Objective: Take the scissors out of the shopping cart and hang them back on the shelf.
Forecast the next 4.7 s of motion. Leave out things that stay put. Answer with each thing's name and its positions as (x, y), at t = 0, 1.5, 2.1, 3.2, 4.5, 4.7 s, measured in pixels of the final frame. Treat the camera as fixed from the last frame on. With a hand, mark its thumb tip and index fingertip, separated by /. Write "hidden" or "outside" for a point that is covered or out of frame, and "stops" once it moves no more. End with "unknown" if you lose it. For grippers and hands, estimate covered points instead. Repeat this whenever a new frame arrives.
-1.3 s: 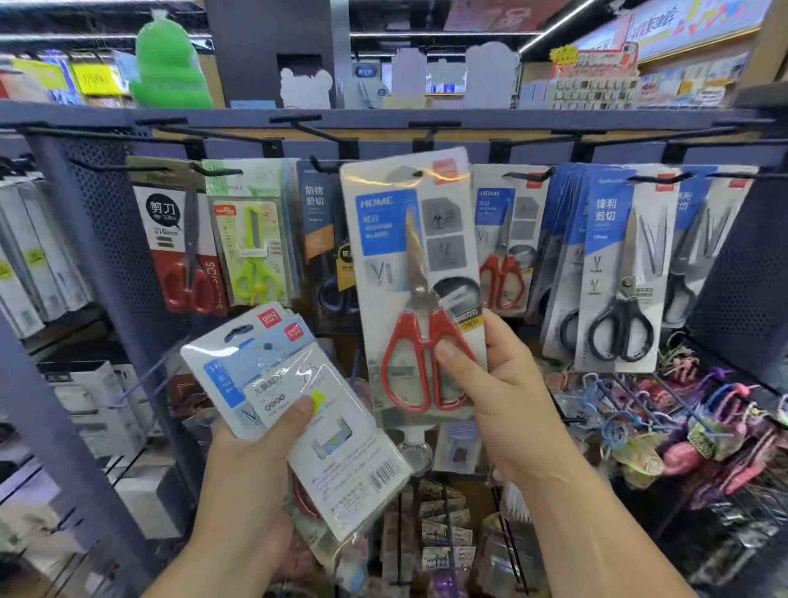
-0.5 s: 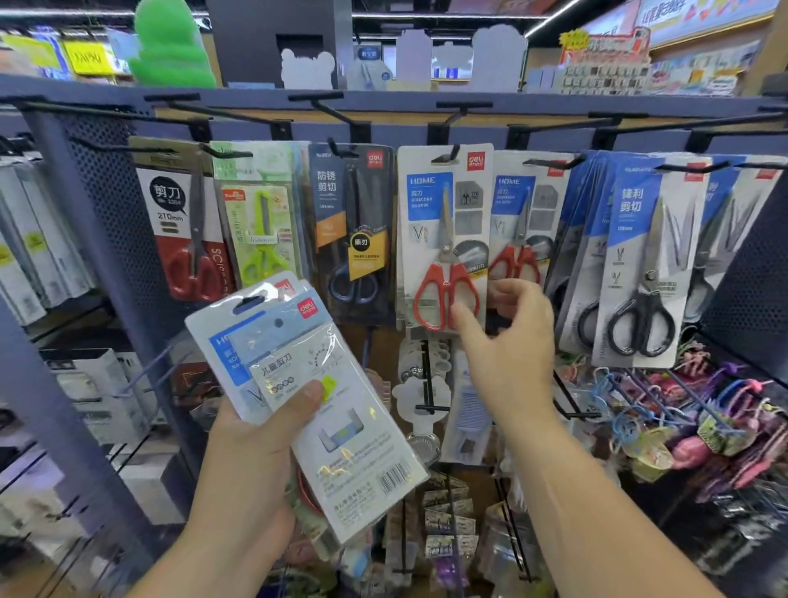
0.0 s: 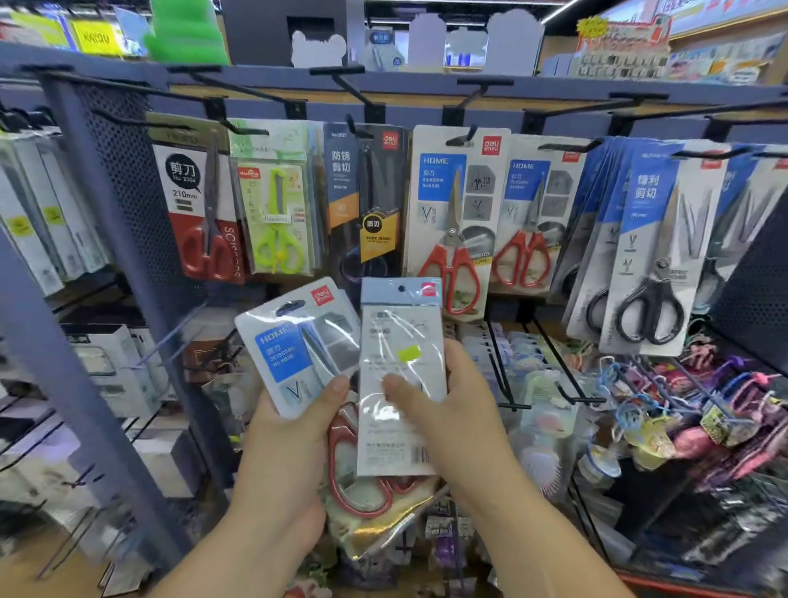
light blue children's scissors pack: (401, 376) (248, 258) (267, 225) (269, 192) stops
large red-handled scissors pack: (323, 395) (120, 339) (123, 314) (144, 290) (472, 250) (472, 246)
navy-handled scissors pack: hidden hidden hidden (103, 259) (274, 287) (275, 280)
Aihao scissors pack with red and gold card: hidden hidden hidden (72, 238) (234, 234) (228, 225)
left hand: (347, 380)/(335, 348) (145, 321)/(153, 296) (142, 299)/(158, 274) (124, 276)/(146, 252) (309, 295)/(323, 284) (312, 290)/(330, 282)
right hand: (387, 376)/(402, 345) (240, 160)/(240, 188) (269, 126)/(276, 178) (154, 321)/(195, 264) (486, 258)/(495, 240) (481, 250)/(489, 235)

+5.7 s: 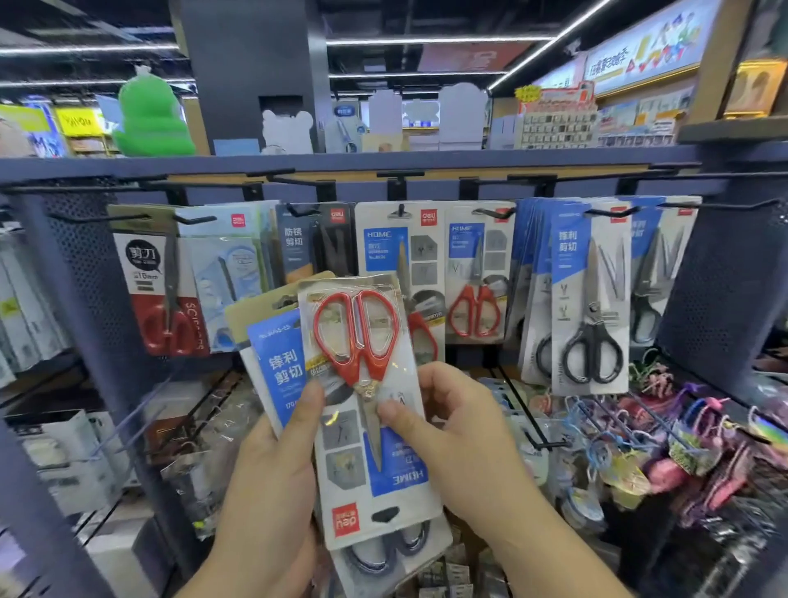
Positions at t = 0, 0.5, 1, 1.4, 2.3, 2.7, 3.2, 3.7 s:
small red-handled scissors pack: (369, 407) (440, 407) (519, 413) (532, 466) (479, 373) (511, 305) (481, 277) (487, 259)
navy-handled scissors pack: (286, 376) (372, 386) (403, 413) (434, 397) (427, 397) (400, 419) (389, 413) (401, 415)
Aihao scissors pack with red and gold card: (246, 321) (328, 326) (316, 308) (410, 285) (382, 310) (325, 302) (305, 284) (315, 306)
left hand: (323, 385)/(341, 371) (384, 382)/(408, 373) (364, 346)/(386, 352) (417, 366)/(431, 357) (419, 372)/(439, 364) (361, 359)/(384, 353) (347, 352)/(371, 343) (367, 360)/(389, 353)
right hand: (380, 400)/(389, 398) (458, 392)/(457, 394) (534, 388)/(525, 384) (547, 401)/(547, 353) (497, 344)/(483, 343) (533, 274)/(515, 282) (501, 261)/(497, 282) (449, 348)/(461, 321)

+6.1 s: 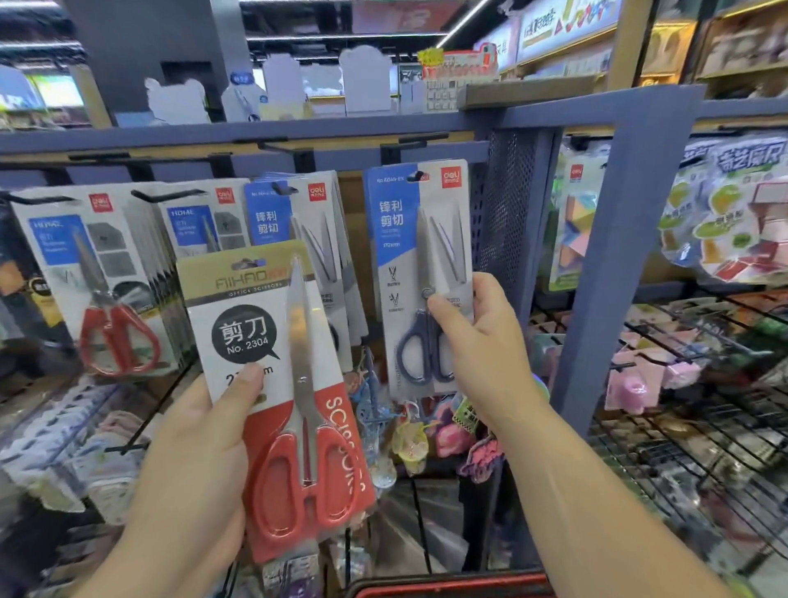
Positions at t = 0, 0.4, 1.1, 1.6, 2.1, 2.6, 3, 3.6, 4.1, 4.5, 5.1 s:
navy-handled scissors pack: (421, 281) (410, 259) (417, 253) (417, 253) (417, 253) (417, 253) (417, 253) (417, 253) (417, 253) (417, 253) hidden
Aihao scissors pack with red and gold card: hidden (282, 405) outside outside outside outside outside outside outside hidden hidden
right hand: (434, 294)/(441, 296) (422, 268)/(431, 278) (314, 369)/(333, 362) outside outside outside outside outside outside/(63, 592) outside outside

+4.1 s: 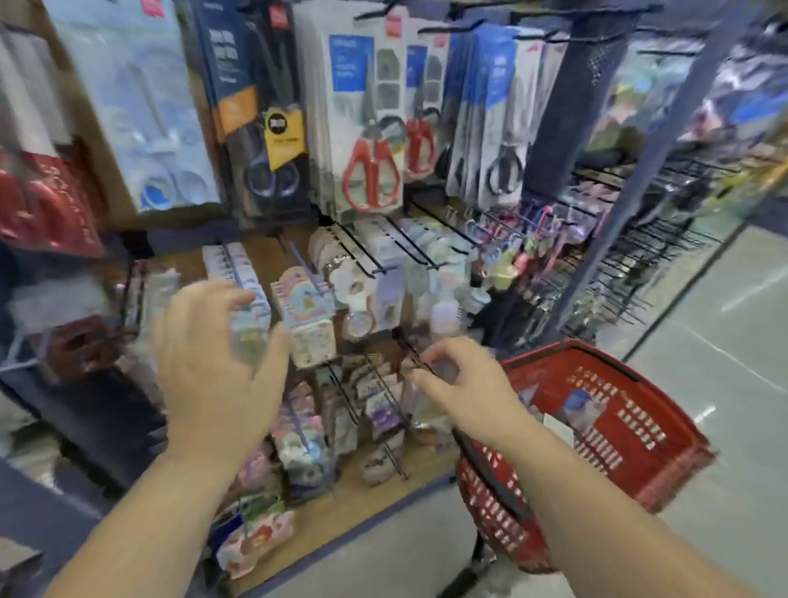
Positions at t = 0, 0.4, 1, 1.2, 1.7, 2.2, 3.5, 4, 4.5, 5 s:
bunch of red and blue scissors packs: hidden (534, 454) (534, 454) (534, 454) (534, 454) (533, 469) (605, 404) (602, 401) (611, 396) (596, 408)
left hand: (278, 324)/(248, 304) (535, 456)/(510, 418) (566, 475)/(525, 436) (574, 468)/(518, 433) (554, 467)/(506, 429) (554, 467)/(511, 432) (599, 435)/(552, 419) (577, 405)/(554, 413) (587, 409)/(584, 407) (569, 407)/(558, 407)
right hand: (413, 372)/(422, 363) (603, 461)/(605, 452) (604, 451)/(598, 438) (579, 446)/(570, 423) (530, 459)/(524, 435) (531, 476)/(518, 463) (584, 386)/(580, 395) (584, 396)/(577, 400) (582, 394)/(607, 404) (596, 381)/(589, 347)

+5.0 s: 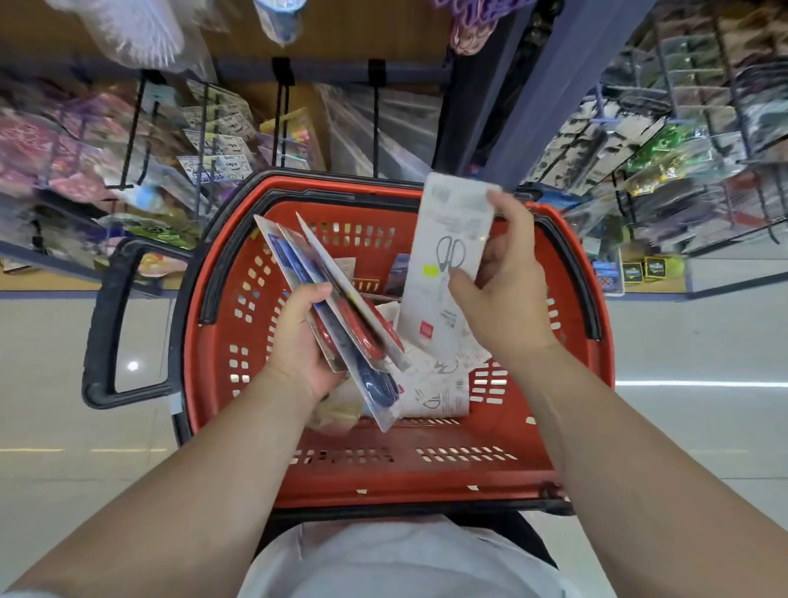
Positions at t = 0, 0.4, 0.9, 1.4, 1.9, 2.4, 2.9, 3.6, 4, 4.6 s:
bunch of red and blue scissors packs: (339, 314) (368, 326) (396, 333) (293, 313) (198, 344) (172, 341) (180, 354) (257, 342) (366, 333) (316, 300)
bunch of scissors packs with green pack in front: hidden hidden hidden (375, 367) (337, 406) (322, 345) (328, 353) (439, 289) (449, 288) (471, 283)
left hand: (341, 288)/(357, 279) (372, 285)/(398, 297) (359, 274)/(380, 288) (323, 338)/(300, 294) (224, 359)/(205, 322) (204, 349)/(175, 317) (205, 364)/(177, 332) (284, 344)/(255, 320) (378, 321)/(360, 301) (347, 295)/(326, 268)
right hand: (457, 272)/(485, 204) (399, 302)/(392, 294) (391, 301)/(402, 277) (393, 279)/(381, 262) (363, 396)/(343, 393) (340, 348)/(324, 326) (347, 362)/(341, 338) (443, 308)/(441, 284) (434, 311)/(439, 305) (469, 295)/(464, 270)

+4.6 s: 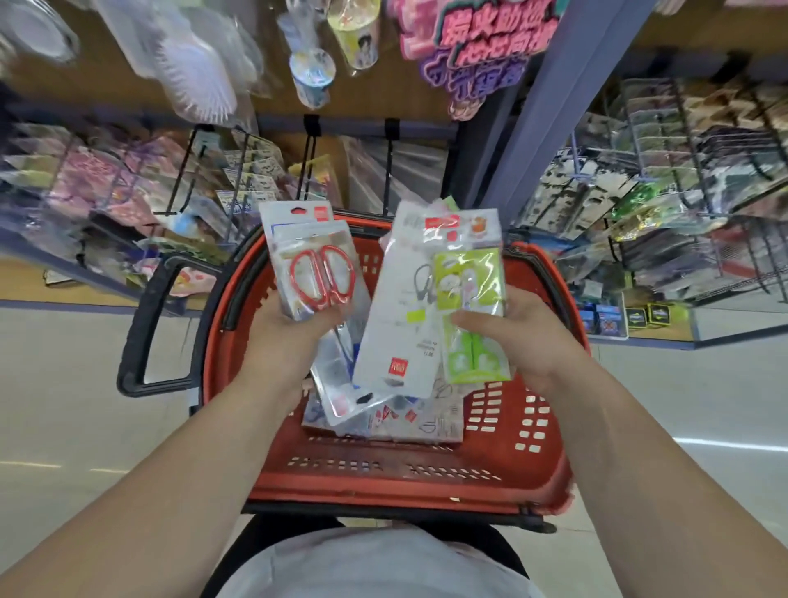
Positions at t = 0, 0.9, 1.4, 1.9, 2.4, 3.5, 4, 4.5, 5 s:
bunch of red and blue scissors packs: (320, 308) (312, 312) (311, 295) (312, 284) (310, 295) (294, 332) (289, 331) (321, 326) (344, 311)
bunch of scissors packs with green pack in front: (449, 302) (391, 319) (398, 306) (372, 301) (364, 308) (344, 351) (335, 354) (360, 349) (386, 341)
small red-handled scissors pack: hidden hidden hidden hidden hidden (406, 373) (390, 376) (422, 367) (411, 356)
left hand: (348, 311)/(332, 287) (362, 324)/(352, 310) (350, 307)/(349, 298) (356, 308)/(370, 301) (366, 323)/(377, 315) (343, 357)/(335, 346) (333, 362)/(326, 348) (361, 362)/(346, 339) (388, 355)/(386, 335)
right hand: (454, 317)/(451, 295) (392, 328)/(394, 298) (404, 315)/(412, 294) (358, 313)/(379, 294) (369, 316)/(393, 260) (431, 385)/(439, 378) (396, 369)/(426, 352) (442, 338)/(423, 328) (427, 359)/(417, 331)

